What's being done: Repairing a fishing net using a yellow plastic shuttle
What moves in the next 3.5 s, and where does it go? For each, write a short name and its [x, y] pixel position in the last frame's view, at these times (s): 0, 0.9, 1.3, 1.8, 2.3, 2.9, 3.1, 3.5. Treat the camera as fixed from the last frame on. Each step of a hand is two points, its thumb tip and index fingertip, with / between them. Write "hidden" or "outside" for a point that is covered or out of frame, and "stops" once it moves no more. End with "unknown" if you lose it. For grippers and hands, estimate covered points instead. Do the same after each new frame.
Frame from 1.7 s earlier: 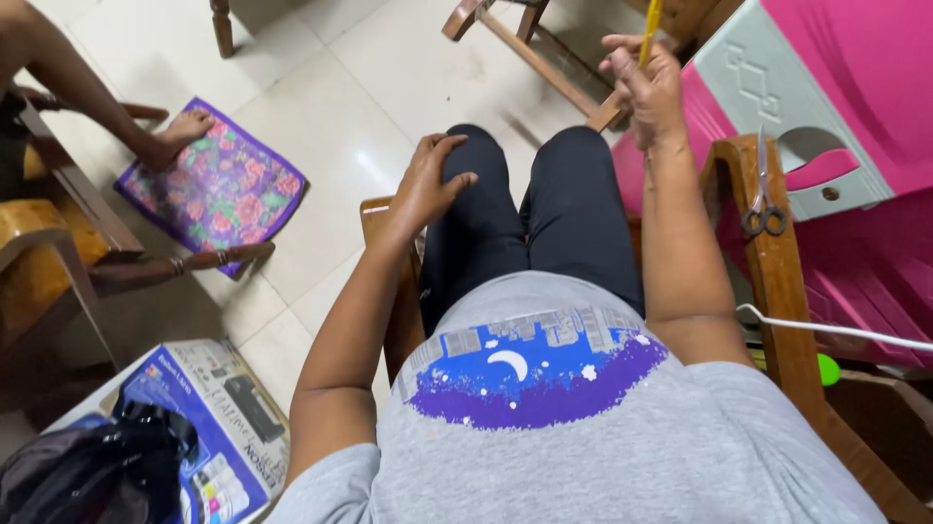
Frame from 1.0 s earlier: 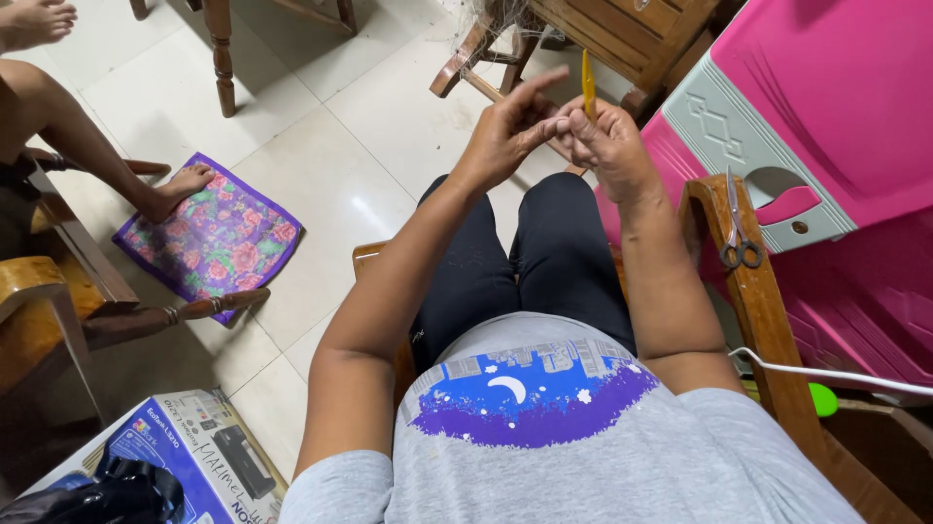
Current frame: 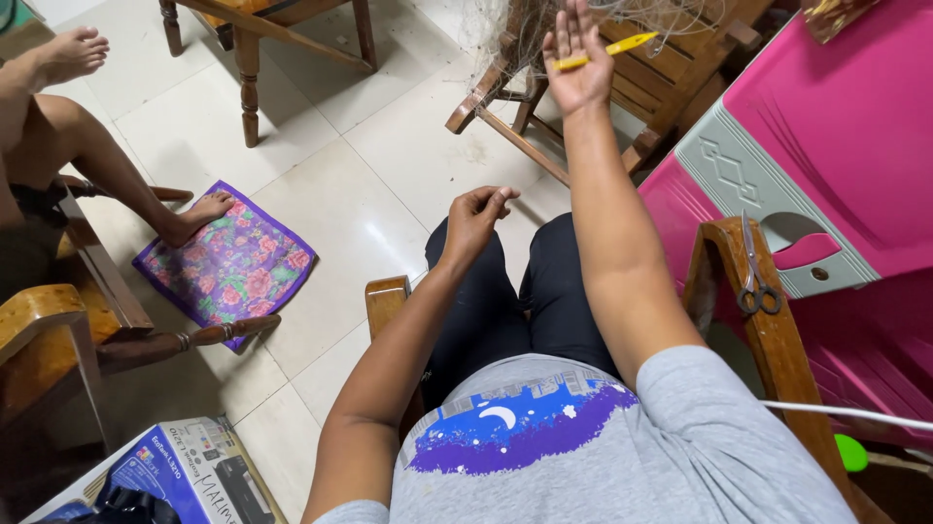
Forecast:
yellow plastic netting shuttle: [608, 51] [901, 234] [808, 259] [551, 281] [570, 223] [580, 48] [672, 65] [812, 102]
translucent fishing net with white cord: [547, 29] [608, 65] [602, 92] [582, 109] [554, 67] [513, 27] [519, 23] [592, 25]
left hand: [509, 188]/[518, 195] [593, 183]/[600, 179] [645, 186]/[659, 142] [586, 150]/[611, 158] [362, 132]/[388, 133] [220, 137]/[247, 129] [143, 123]/[160, 102] [75, 65]/[91, 41]
right hand: [592, 24]/[583, 1] [895, 221]/[926, 212] [774, 267]/[813, 263] [510, 286]/[464, 253] [530, 222]/[507, 202] [550, 24]/outside [654, 32]/outside [821, 69]/[821, 8]

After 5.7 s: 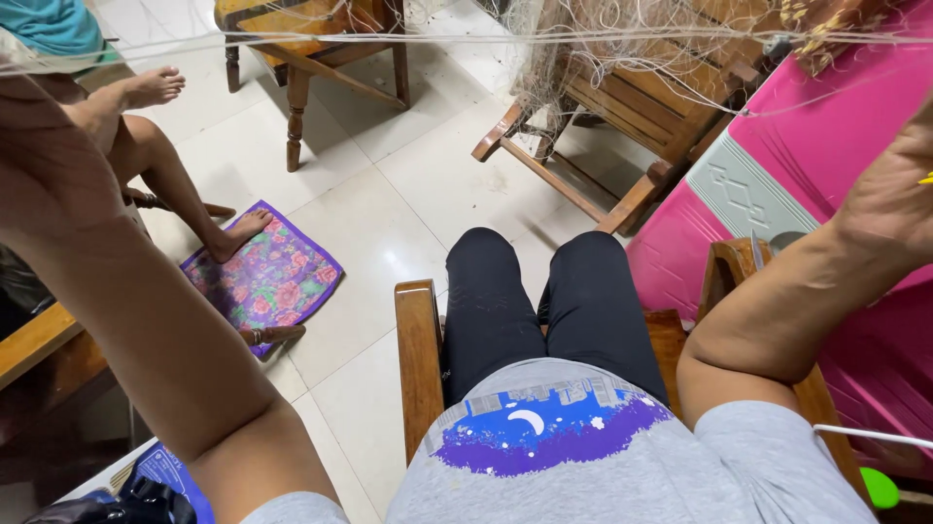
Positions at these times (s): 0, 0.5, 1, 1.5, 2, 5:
yellow plastic netting shuttle: hidden hidden [869, 138] [708, 230] [927, 276] [832, 197]
translucent fishing net with white cord: [583, 51] [583, 51] [583, 51] [587, 62] [614, 71] [582, 22]

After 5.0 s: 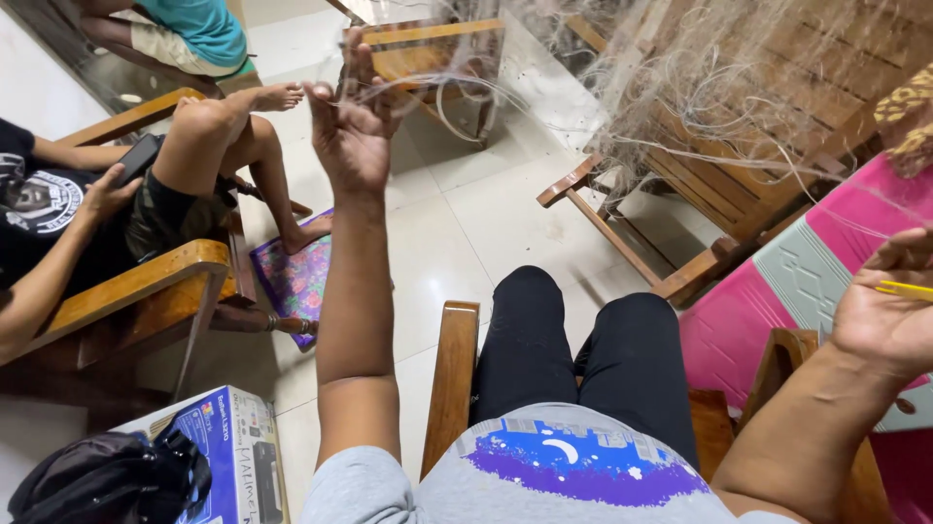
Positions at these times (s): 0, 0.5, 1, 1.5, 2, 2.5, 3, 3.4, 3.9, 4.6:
yellow plastic netting shuttle: [910, 291] [664, 262] [671, 211] [635, 213] [670, 193] [804, 193] [831, 235] [834, 245] [823, 269] [759, 282]
translucent fishing net with white cord: [671, 87] [693, 95] [707, 109] [696, 92] [712, 97] [665, 115] [680, 136] [698, 115] [701, 134] [680, 167]
left hand: [305, 88]/[327, 103] [448, 147]/[493, 131] [463, 181]/[479, 173] [425, 182]/[443, 170] [394, 133]/[409, 122] [316, 92]/[324, 68] [342, 83]/[353, 73] [350, 87]/[357, 76] [348, 87]/[352, 71] [660, 215]/[687, 184]
right hand: outside [619, 244]/[580, 258] [647, 188]/[597, 154] [605, 190]/[549, 164] [647, 168]/[603, 134] [798, 156]/[782, 120] [814, 199]/[797, 163] [820, 207]/[815, 167] [773, 226]/[790, 216] [697, 252]/[703, 251]

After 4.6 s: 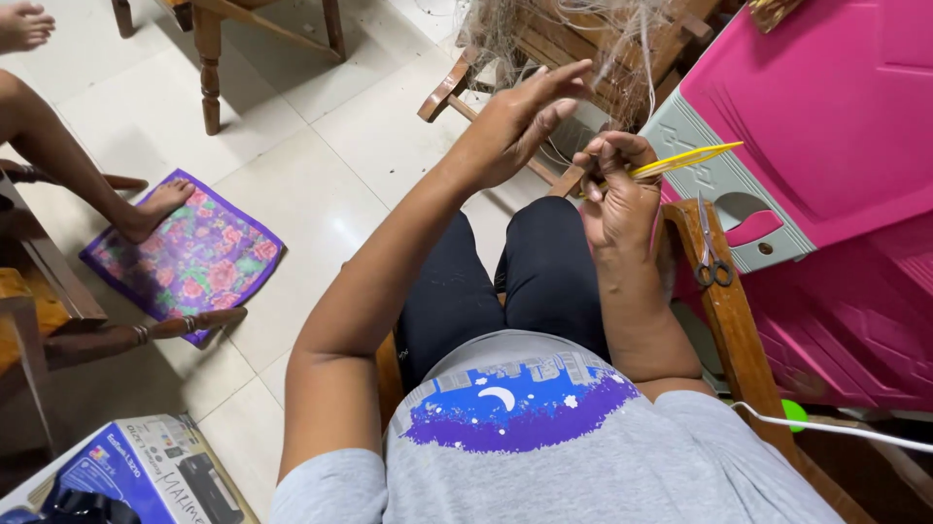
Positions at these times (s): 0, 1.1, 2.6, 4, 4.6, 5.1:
yellow plastic netting shuttle: [668, 164] [700, 167] [710, 162] [685, 142] [639, 131] [631, 139]
translucent fishing net with white cord: [576, 47] [581, 39] [597, 36] [578, 56] [569, 59] [565, 62]
left hand: [568, 112]/[591, 67] [607, 162]/[606, 144] [554, 140]/[556, 139] [551, 157]/[558, 141] [577, 164]/[572, 133] [581, 173]/[577, 169]
right hand: [606, 144]/[611, 141] [636, 144]/[640, 146] [627, 154]/[679, 101] [657, 129]/[649, 91] [609, 127]/[593, 99] [604, 134]/[586, 101]

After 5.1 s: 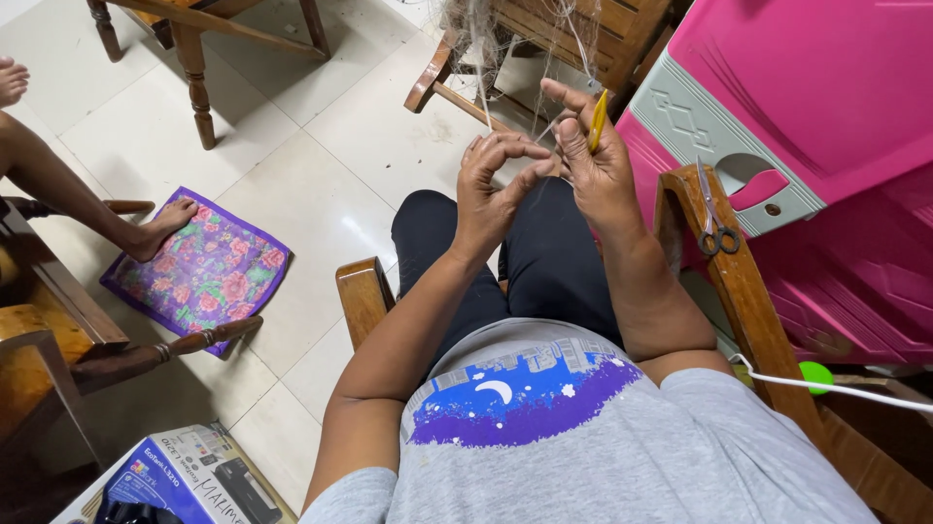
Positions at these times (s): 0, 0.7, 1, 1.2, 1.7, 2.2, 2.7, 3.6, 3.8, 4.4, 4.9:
yellow plastic netting shuttle: [598, 122] [674, 84] [721, 84] [725, 93] [569, 151] [578, 139] [538, 175] [566, 146] [555, 156] [524, 190] [537, 179]
translucent fishing net with white cord: [518, 47] [517, 56] [512, 51] [512, 53] [512, 55] [509, 51] [504, 58] [512, 61] [510, 60] [502, 61] [498, 61]
left hand: [549, 164]/[546, 160] [528, 148]/[528, 150] [515, 144]/[513, 148] [516, 148]/[513, 151] [523, 151]/[521, 145] [515, 148]/[516, 146] [520, 155]/[519, 152] [515, 158]/[512, 136] [516, 161]/[516, 142] [511, 151]/[513, 149] [487, 139]/[499, 138]
right hand: [567, 121]/[547, 85] [663, 84]/[645, 108] [711, 85]/[692, 104] [698, 99]/[674, 118] [530, 151]/[534, 151] [542, 136]/[544, 125] [533, 153]/[523, 153] [516, 139]/[523, 138] [515, 146]/[523, 140] [510, 154]/[513, 153] [512, 148]/[515, 149]

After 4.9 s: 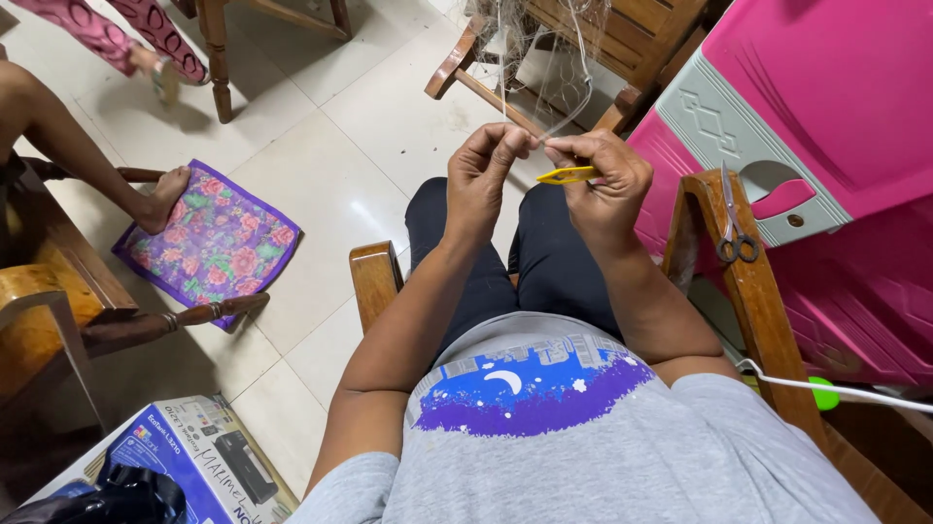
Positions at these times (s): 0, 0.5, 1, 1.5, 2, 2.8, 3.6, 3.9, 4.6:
yellow plastic netting shuttle: [569, 175] [580, 163] [576, 175] [588, 174] [584, 165] [568, 172] [573, 170] [575, 172] [579, 100]
left hand: [520, 130]/[532, 131] [527, 136]/[541, 126] [544, 159]/[546, 140] [533, 161]/[538, 147] [531, 152]/[533, 135] [526, 140]/[528, 136] [526, 144]/[527, 138] [527, 144]/[528, 138] [508, 143]/[515, 146]
right hand: [545, 142]/[549, 143] [555, 141]/[559, 142] [560, 143]/[565, 151] [563, 146]/[571, 152] [552, 144]/[559, 146] [535, 150]/[541, 148] [540, 152]/[547, 153] [545, 150]/[551, 152] [595, 110]/[597, 64]

